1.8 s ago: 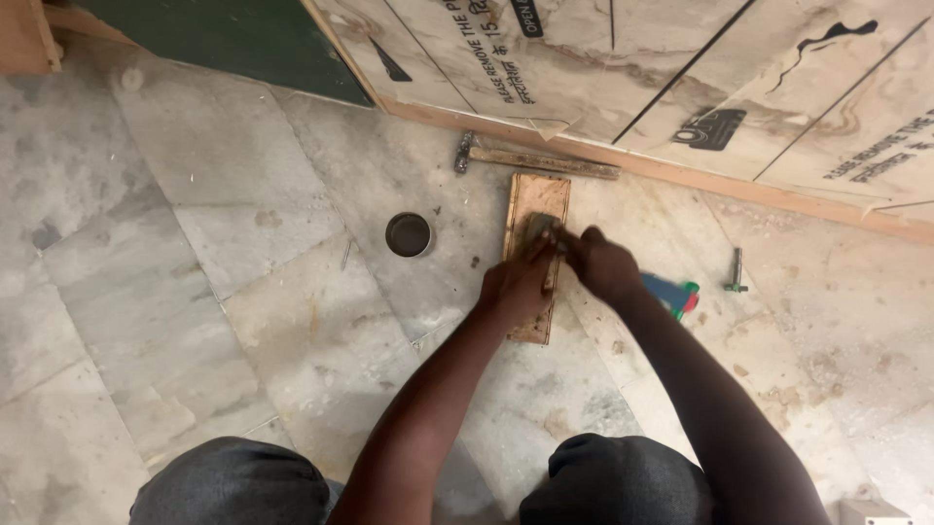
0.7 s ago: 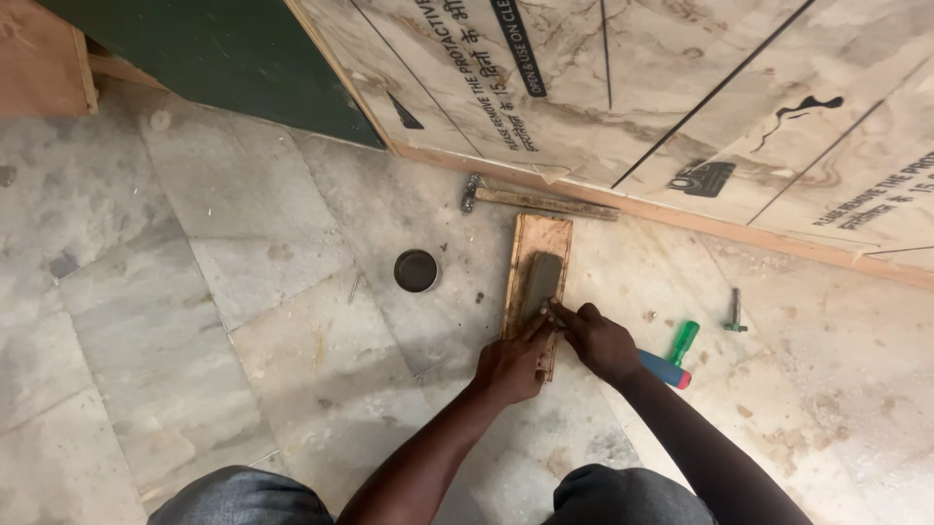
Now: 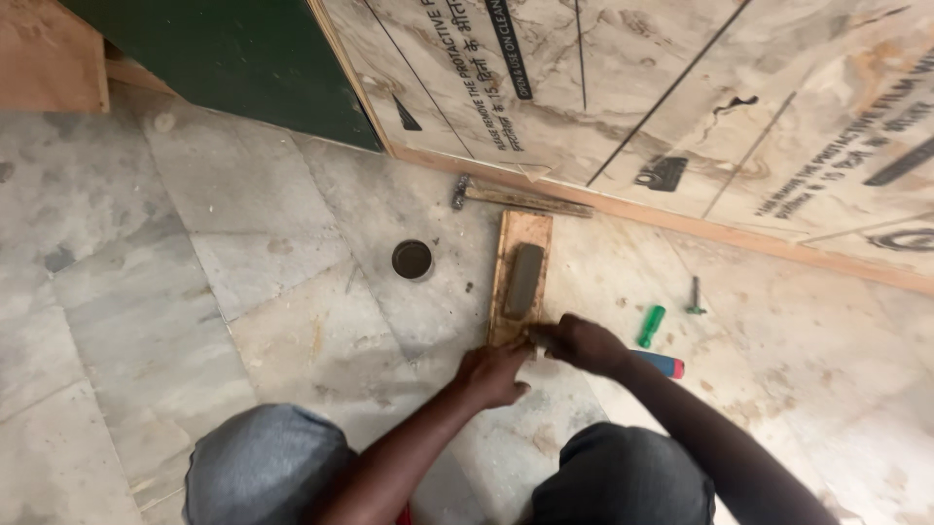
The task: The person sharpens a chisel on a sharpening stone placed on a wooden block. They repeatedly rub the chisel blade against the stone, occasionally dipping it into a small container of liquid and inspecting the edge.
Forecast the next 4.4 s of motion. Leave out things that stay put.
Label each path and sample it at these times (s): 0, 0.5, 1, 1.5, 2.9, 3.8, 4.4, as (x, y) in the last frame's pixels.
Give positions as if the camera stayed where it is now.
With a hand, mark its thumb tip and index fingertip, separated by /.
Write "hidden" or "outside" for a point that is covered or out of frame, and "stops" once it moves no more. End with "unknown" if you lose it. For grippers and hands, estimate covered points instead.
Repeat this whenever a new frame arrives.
chisel with blue and red handle: (606, 351) (563, 341) (514, 359) (463, 305) (553, 287) (509, 301) (556, 350)
left hand: (525, 391)/(530, 341) (513, 290)/(519, 281) (478, 299)/(478, 309) (510, 309)/(493, 289) (460, 252)/(451, 240) (401, 251)/(395, 239) (499, 285)/(497, 281)
right hand: (545, 350)/(527, 319) (568, 291)/(545, 295) (504, 334)/(505, 290) (526, 296)/(504, 273) (497, 270)/(500, 265) (489, 296)/(479, 275) (545, 346)/(550, 322)

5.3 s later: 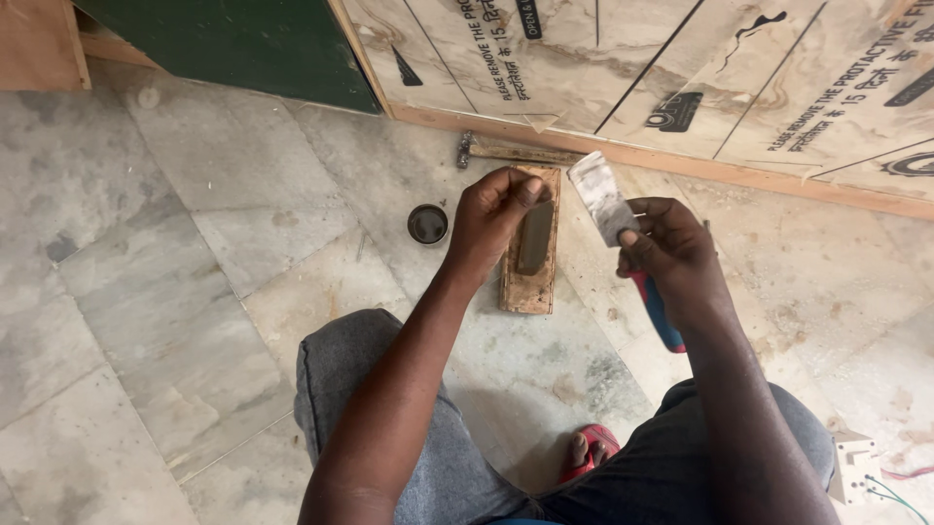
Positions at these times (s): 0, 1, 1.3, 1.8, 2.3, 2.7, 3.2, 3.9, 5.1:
chisel with blue and red handle: (633, 254) (553, 267) (555, 266) (556, 264) (557, 266) (558, 266) (558, 264) (567, 269) (594, 256)
left hand: (537, 185)/(546, 190) (537, 193)/(525, 210) (533, 188)/(527, 210) (529, 191)/(524, 212) (541, 200)/(531, 209) (546, 205)/(534, 209) (525, 193)/(524, 213) (535, 205)/(522, 217) (522, 201)/(519, 213)
right hand: (625, 237)/(627, 210) (572, 263)/(546, 248) (572, 263)/(548, 244) (573, 260)/(548, 241) (570, 260)/(547, 242) (569, 259)/(549, 240) (577, 254)/(552, 241) (579, 246)/(551, 246) (608, 227)/(579, 225)

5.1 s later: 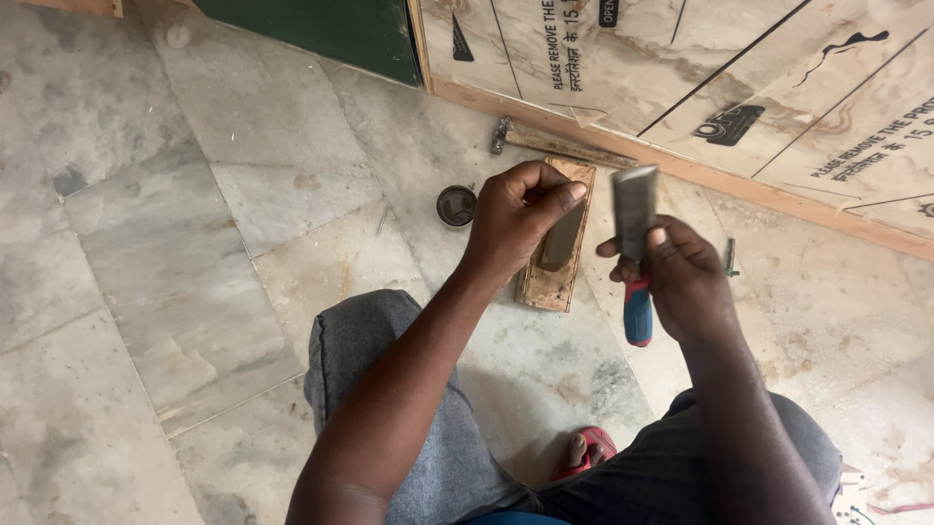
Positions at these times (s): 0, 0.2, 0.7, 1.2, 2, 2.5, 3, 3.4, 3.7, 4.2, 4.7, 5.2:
chisel with blue and red handle: (636, 258) (644, 254) (617, 255) (617, 251) (617, 253) (619, 257) (645, 268) (625, 266) (623, 269) (615, 271) (613, 252) (617, 244)
left hand: (577, 191)/(570, 203) (567, 172)/(555, 206) (613, 218)/(603, 138) (607, 216)/(597, 152) (605, 216)/(600, 152) (611, 217)/(609, 161) (551, 282)/(557, 247) (557, 300)/(563, 244) (557, 290)/(563, 233) (551, 284)/(563, 233) (553, 265)/(563, 217) (557, 262)/(565, 214)
right hand: (658, 231)/(626, 225) (671, 230)/(640, 220) (640, 236)/(610, 228) (636, 234)/(611, 223) (627, 235)/(603, 224) (625, 234)/(604, 223) (593, 262)/(587, 233) (574, 248)/(569, 236) (573, 244)/(570, 226) (570, 247)/(569, 225) (574, 231)/(573, 216) (573, 226)/(573, 214)

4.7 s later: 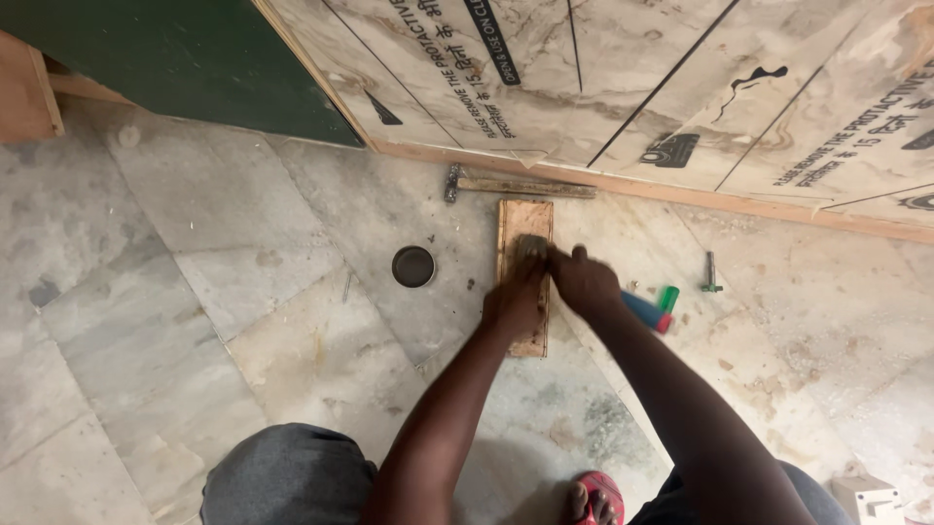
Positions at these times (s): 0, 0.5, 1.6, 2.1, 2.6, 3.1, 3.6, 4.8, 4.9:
chisel with blue and red handle: (598, 286) (602, 277) (612, 317) (612, 294) (604, 281) (605, 274) (608, 272) stops
left hand: (537, 308)/(541, 256) (540, 304)/(542, 252) (536, 344)/(542, 282) (540, 333)/(542, 272) (539, 304)/(542, 246) (536, 294)/(541, 241) (540, 298)/(542, 242) (545, 285)/(544, 234) (551, 287)/(548, 237)
right hand: (554, 268)/(552, 252) (552, 265)/(552, 250) (561, 299)/(550, 279) (558, 285)/(548, 266) (558, 264)/(551, 242) (556, 255)/(551, 236) (558, 257)/(551, 237) (561, 252)/(556, 230) (564, 253)/(557, 230)

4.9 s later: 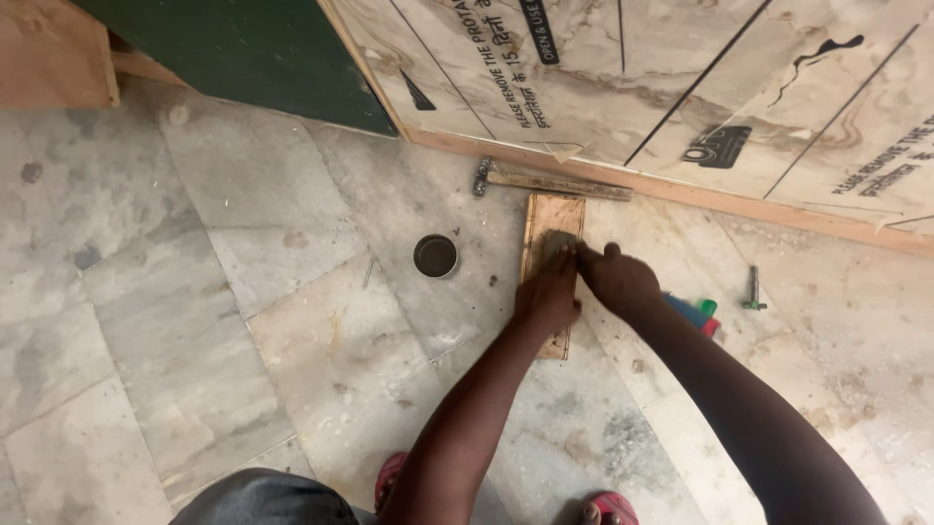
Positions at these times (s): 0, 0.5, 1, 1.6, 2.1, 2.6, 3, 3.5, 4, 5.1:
chisel with blue and red handle: (641, 289) (636, 306) (639, 310) (639, 322) (637, 314) (632, 333) (623, 310) (629, 313) (632, 277) (621, 310)
left hand: (573, 305)/(572, 254) (567, 312)/(571, 265) (569, 315)/(569, 269) (565, 350)/(558, 294) (563, 323)/(562, 272) (561, 360)/(555, 311) (548, 329)/(546, 312) (560, 347)/(559, 294) (566, 308)/(562, 258) (556, 329)/(548, 279)
right hand: (588, 271)/(581, 248) (582, 282)/(576, 259) (580, 287)/(574, 269) (581, 307)/(570, 284) (581, 299)/(571, 275) (574, 323)/(565, 302) (586, 291)/(578, 288) (578, 311)/(569, 285) (579, 272)/(566, 244) (570, 298)/(552, 272)

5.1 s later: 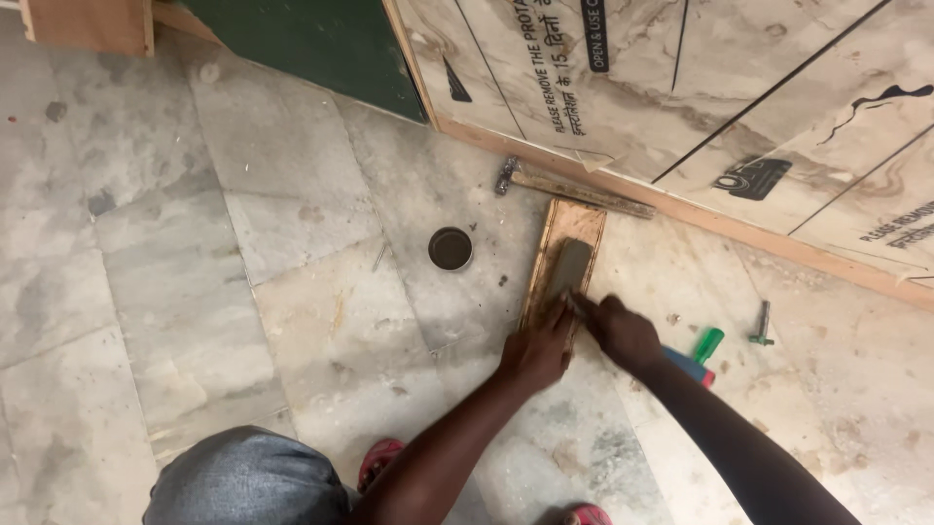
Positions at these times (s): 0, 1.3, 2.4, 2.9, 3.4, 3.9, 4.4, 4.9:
chisel with blue and red handle: (638, 337) (660, 313) (654, 359) (653, 348) (657, 341) (662, 329) (666, 317) (652, 375)
left hand: (569, 344)/(569, 293) (592, 320)/(590, 273) (578, 372)/(584, 316) (580, 357)/(585, 305) (581, 357)/(587, 304) (592, 337)/(596, 288) (588, 329)/(594, 281) (576, 378)/(575, 356)
right hand: (588, 316)/(573, 286) (604, 294)/(597, 265) (599, 337)/(588, 305) (598, 333)/(588, 300) (600, 330)/(590, 297) (604, 313)/(593, 284) (607, 297)/(600, 267) (595, 365)/(580, 328)

